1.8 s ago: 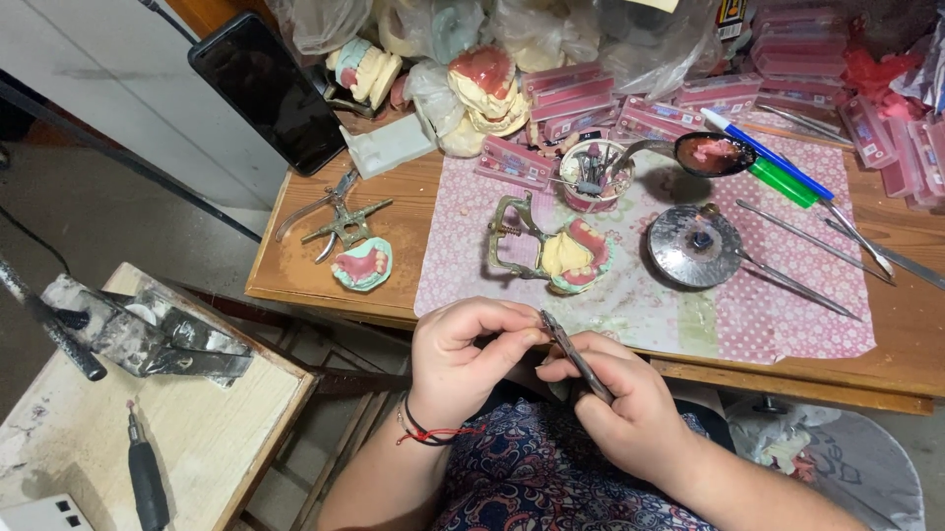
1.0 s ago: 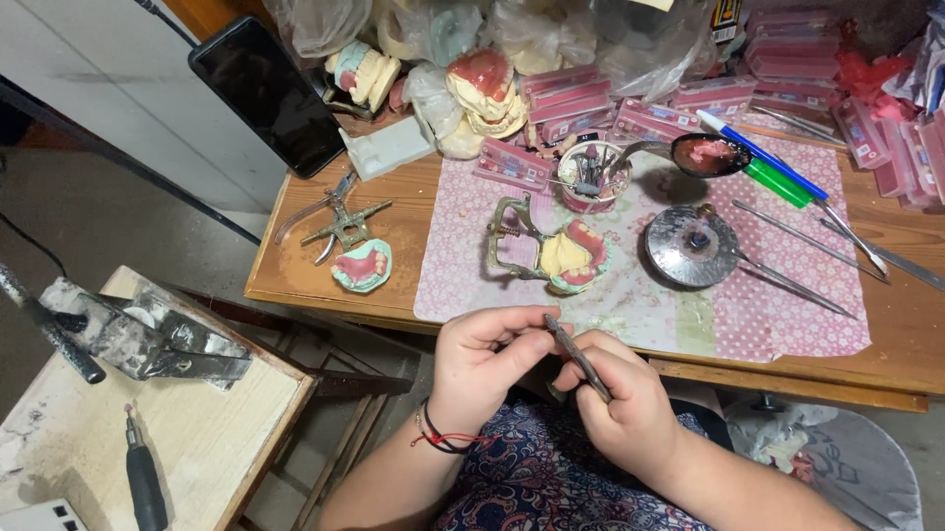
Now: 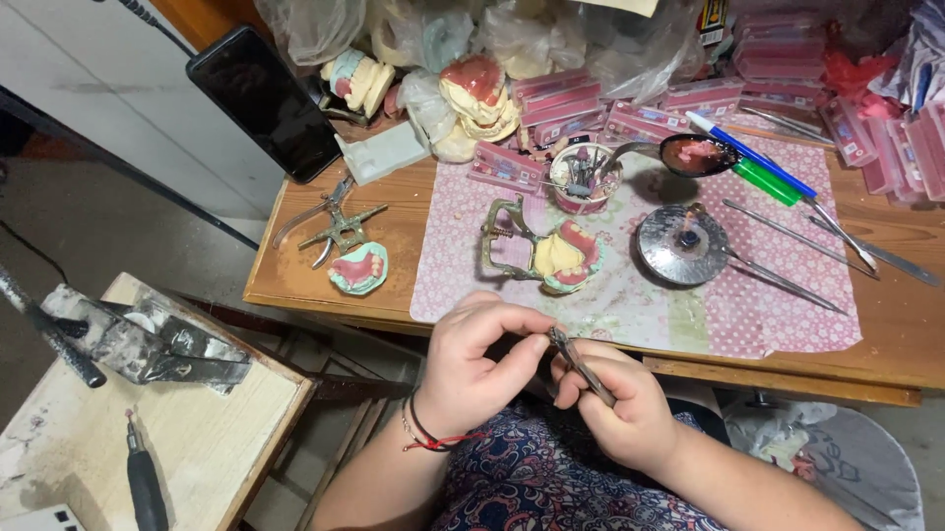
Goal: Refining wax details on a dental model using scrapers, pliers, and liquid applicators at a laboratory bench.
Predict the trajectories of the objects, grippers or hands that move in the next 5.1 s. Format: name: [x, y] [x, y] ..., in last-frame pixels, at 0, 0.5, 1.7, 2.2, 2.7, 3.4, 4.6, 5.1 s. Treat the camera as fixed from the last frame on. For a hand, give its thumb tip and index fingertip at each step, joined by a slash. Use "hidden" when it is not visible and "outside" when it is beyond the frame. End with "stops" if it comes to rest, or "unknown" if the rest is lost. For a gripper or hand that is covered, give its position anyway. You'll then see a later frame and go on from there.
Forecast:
steel wire-bending pliers: [583, 369] [578, 362] [747, 317] [762, 322] stops
small wire clasp: [549, 333] [544, 333] hidden [591, 352] hidden hidden [605, 281] [620, 308]
left hand: [546, 337]/[545, 328] [544, 328]/[535, 336] [578, 319]/[574, 323] [588, 353]/[580, 350] [583, 268]/[571, 265] [572, 259]/[561, 267] [603, 268]/[593, 273] [672, 333]/[672, 321]
right hand: [581, 387]/[566, 409] [583, 382]/[559, 394] [720, 338]/[735, 337] [596, 364]/[599, 363] [592, 294]/[592, 257] [590, 283]/[590, 263] [613, 294]/[610, 287] [682, 345]/[680, 338]

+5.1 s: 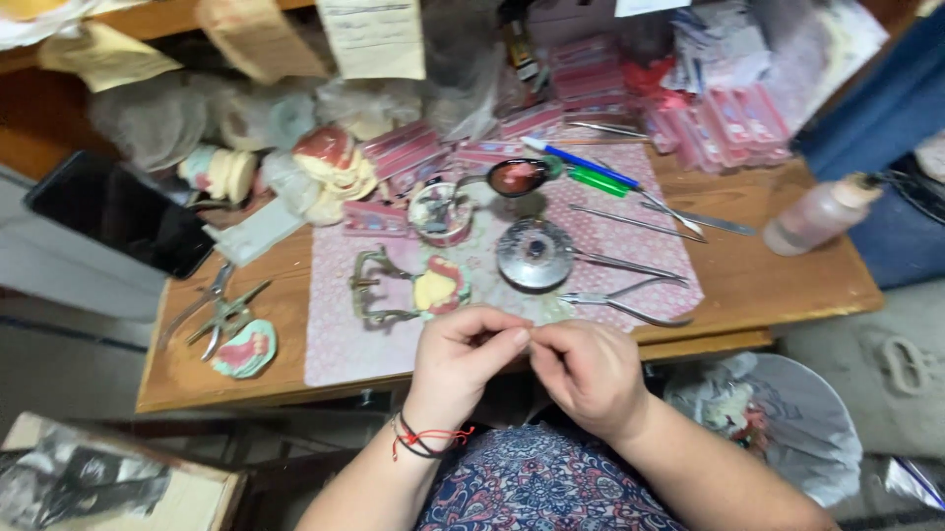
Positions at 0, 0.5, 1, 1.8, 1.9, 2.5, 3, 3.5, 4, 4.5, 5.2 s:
steel wire-bending pliers: [622, 299] [622, 299] [622, 299] [622, 299] [622, 299] [622, 299] [622, 299] [622, 299] [622, 299] [616, 303] [543, 371]
small wire clasp: [483, 321] [503, 342] hidden hidden hidden [593, 378] hidden hidden hidden hidden hidden
wooden drawer: [672, 348] [648, 355] [672, 423] [665, 442] [665, 442] [665, 442] [665, 442] [665, 442] [663, 430] [620, 369] [620, 369]
red and black wire cutters: hidden hidden [685, 388] [668, 396] [648, 404] [653, 406] [650, 396] [657, 387] [650, 384] hidden hidden
left hand: [528, 333]/[528, 322] [497, 356]/[501, 371] [541, 377]/[544, 394] [579, 402]/[576, 417] [586, 400]/[580, 414] [593, 397]/[583, 408] [594, 393]/[577, 404] [615, 381]/[604, 387] [520, 381]/[518, 393] [516, 354]/[515, 365] [486, 365]/[487, 382]
right hand: [532, 342]/[529, 336] [651, 387]/[661, 374] [690, 524]/[687, 513] [689, 459]/[663, 437] [681, 467]/[640, 442] [687, 462]/[648, 441] [686, 450]/[657, 370] [648, 413]/[635, 379] [696, 502]/[680, 388] [642, 331]/[643, 314] [538, 379]/[516, 379]

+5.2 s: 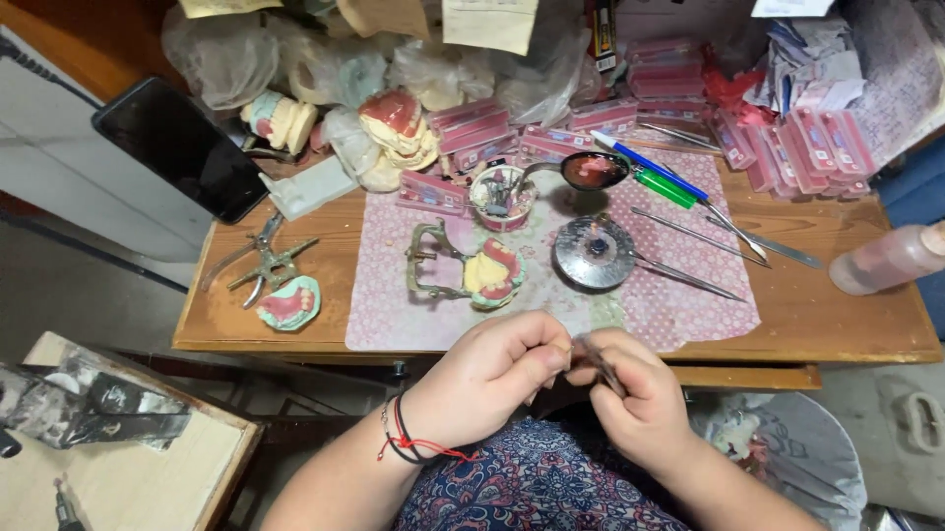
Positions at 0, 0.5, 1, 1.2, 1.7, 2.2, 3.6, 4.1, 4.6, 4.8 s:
steel wire-bending pliers: [601, 367] [566, 373] [564, 376] [578, 374] [575, 372] [573, 377] [596, 411] [755, 258] [745, 202] [750, 207]
small wire clasp: hidden [539, 362] [540, 364] [550, 360] [551, 353] [542, 350] [581, 384] [527, 322] [479, 266] [461, 246]
left hand: [562, 352]/[557, 370] [524, 365]/[524, 382] [527, 364]/[529, 381] [524, 358]/[543, 361] [537, 356]/[531, 360] [530, 347]/[532, 353] [573, 386]/[573, 392] [496, 301]/[500, 299] [436, 243]/[438, 242] [449, 242]/[451, 244]
right hand: [598, 374]/[574, 371] [566, 364]/[547, 369] [561, 365]/[544, 381] [575, 371]/[546, 378] [573, 363]/[562, 379] [575, 375]/[552, 386] [590, 432]/[628, 449] [738, 288]/[736, 299] [737, 226]/[760, 228] [684, 285]/[689, 286]

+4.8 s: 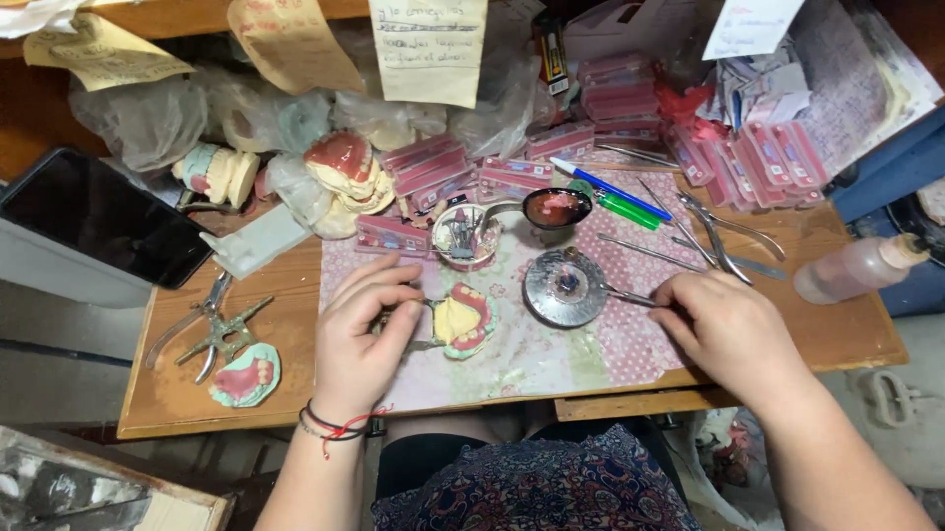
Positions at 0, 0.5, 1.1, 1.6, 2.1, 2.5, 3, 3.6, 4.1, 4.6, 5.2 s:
slim metal wax spatula: [650, 302] [648, 298] [634, 290] [646, 261] [637, 233] [531, 340] [499, 358] [629, 231] [529, 349] [500, 364] [498, 367]
left hand: [416, 301]/[419, 301] [417, 291]/[420, 297] [405, 296]/[410, 295] [401, 292]/[408, 292] [401, 288]/[407, 287] [398, 287]/[405, 287] [400, 287]/[407, 287] [393, 287]/[403, 289] [387, 281]/[398, 283] stops
right hand: [662, 310]/[666, 310] [627, 299]/[629, 284] [655, 287]/[631, 281] [657, 261]/[645, 254] [663, 224]/[644, 228] [549, 354]/[537, 342] [518, 394]/[508, 375] [645, 227]/[630, 223] [548, 369]/[536, 350] [511, 395]/[501, 371] [512, 401]/[500, 377]

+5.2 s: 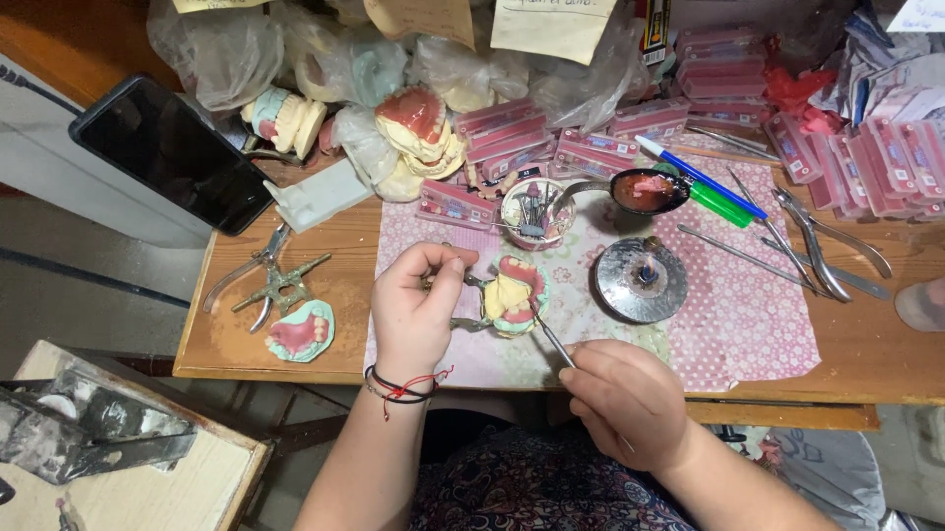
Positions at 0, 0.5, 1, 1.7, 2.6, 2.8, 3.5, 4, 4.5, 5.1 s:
small wire clasp: hidden hidden hidden hidden [567, 323] [571, 328] [569, 355] [553, 334] [541, 318] hidden
slim metal wax spatula: [576, 372] [590, 370] [773, 257] [733, 304] [746, 306] stops
left hand: [454, 263]/[464, 268] [458, 264]/[468, 268] [476, 271]/[481, 277] [511, 293]/[511, 286] [558, 324]/[565, 314] [567, 330]/[566, 324] [556, 385]/[563, 354] [521, 324]/[518, 309] [539, 336]/[531, 314] [535, 334]/[530, 313]
right hand: [579, 406]/[566, 378] [595, 400]/[580, 371] [784, 259]/[764, 245] [738, 312]/[735, 309] [598, 318]/[606, 308] [571, 333]/[593, 351] [571, 349]/[561, 350] [553, 324]/[559, 332] [551, 319]/[559, 330] [555, 322]/[547, 298]

